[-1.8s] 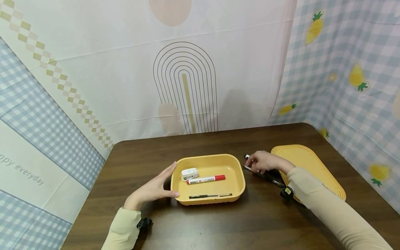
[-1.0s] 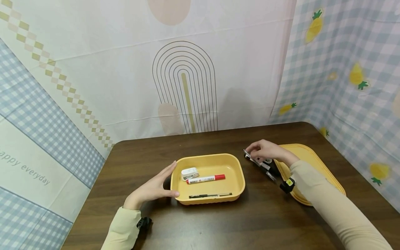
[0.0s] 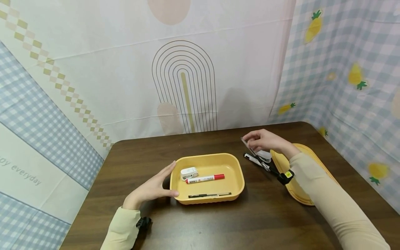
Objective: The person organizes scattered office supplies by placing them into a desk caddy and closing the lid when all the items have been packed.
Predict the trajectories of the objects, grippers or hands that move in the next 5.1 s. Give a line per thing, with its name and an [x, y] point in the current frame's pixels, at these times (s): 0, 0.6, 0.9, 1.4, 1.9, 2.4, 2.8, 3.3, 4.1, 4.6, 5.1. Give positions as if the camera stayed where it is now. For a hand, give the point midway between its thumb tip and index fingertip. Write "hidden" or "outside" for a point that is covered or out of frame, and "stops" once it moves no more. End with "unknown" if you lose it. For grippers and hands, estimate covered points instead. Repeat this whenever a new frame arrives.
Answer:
clear gel pen with black grip: [256, 154] [248, 148] [245, 146] [235, 146] [228, 147] [215, 147] [211, 149] [209, 159] [209, 163] [210, 166] [211, 168]
right hand: [247, 142] [241, 137] [237, 134] [227, 134] [218, 136] [206, 137] [201, 140] [198, 151] [197, 158] [197, 162] [198, 165]

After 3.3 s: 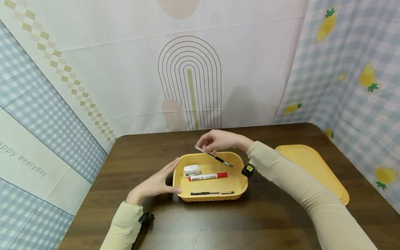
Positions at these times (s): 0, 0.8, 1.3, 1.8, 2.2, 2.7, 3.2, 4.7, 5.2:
clear gel pen with black grip: [214, 157] [213, 161] [213, 164] [215, 166] [216, 169] [215, 188] stops
right hand: [202, 149] [201, 156] [201, 160] [202, 163] [203, 165] [204, 165] [204, 158] [219, 142] [228, 136]

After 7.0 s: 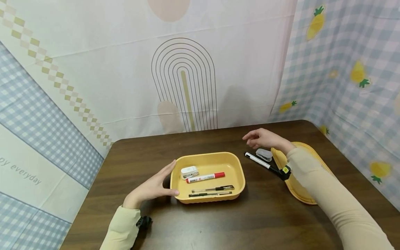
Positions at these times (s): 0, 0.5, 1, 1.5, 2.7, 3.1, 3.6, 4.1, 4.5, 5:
white marker with black cap: [262, 162] [262, 162] [262, 162] [260, 164] [259, 167] [259, 168] [258, 166] [256, 160] [258, 153] [258, 146]
right hand: [247, 141] [248, 147] [250, 150] [249, 158] [250, 162] [251, 163] [250, 160] [250, 152] [254, 145] [254, 138]

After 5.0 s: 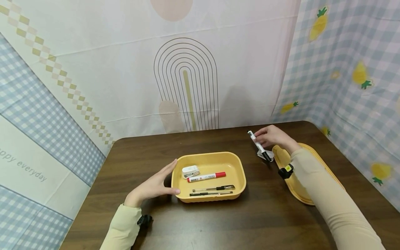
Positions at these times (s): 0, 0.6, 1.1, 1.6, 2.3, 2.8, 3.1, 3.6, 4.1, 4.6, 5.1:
white marker with black cap: [259, 147] [260, 139] [258, 137] [253, 135] [240, 135] [232, 137] [226, 136] [221, 139] [217, 141] [210, 145] [206, 151]
right hand: [255, 138] [255, 131] [254, 129] [249, 127] [236, 128] [227, 129] [221, 129] [215, 131] [211, 133] [204, 138] [199, 146]

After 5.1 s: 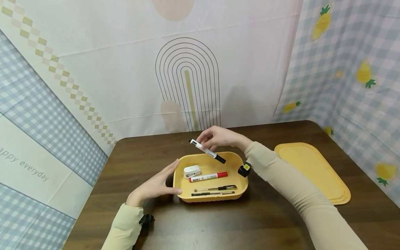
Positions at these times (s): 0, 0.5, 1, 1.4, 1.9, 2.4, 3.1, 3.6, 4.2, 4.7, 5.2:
white marker with black cap: [208, 151] [207, 157] [207, 163] [207, 166] [208, 169] [209, 171] [212, 177] [214, 186] stops
right hand: [201, 146] [200, 152] [198, 160] [199, 163] [200, 168] [201, 170] [202, 169] [203, 166] [206, 158] [213, 149] [222, 143]

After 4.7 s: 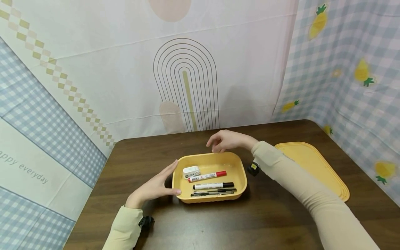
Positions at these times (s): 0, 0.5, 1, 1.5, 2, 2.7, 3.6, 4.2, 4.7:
right hand: [212, 149] [221, 143] [232, 139] [245, 137] [253, 139] [259, 142] [265, 147] [264, 150] [264, 152]

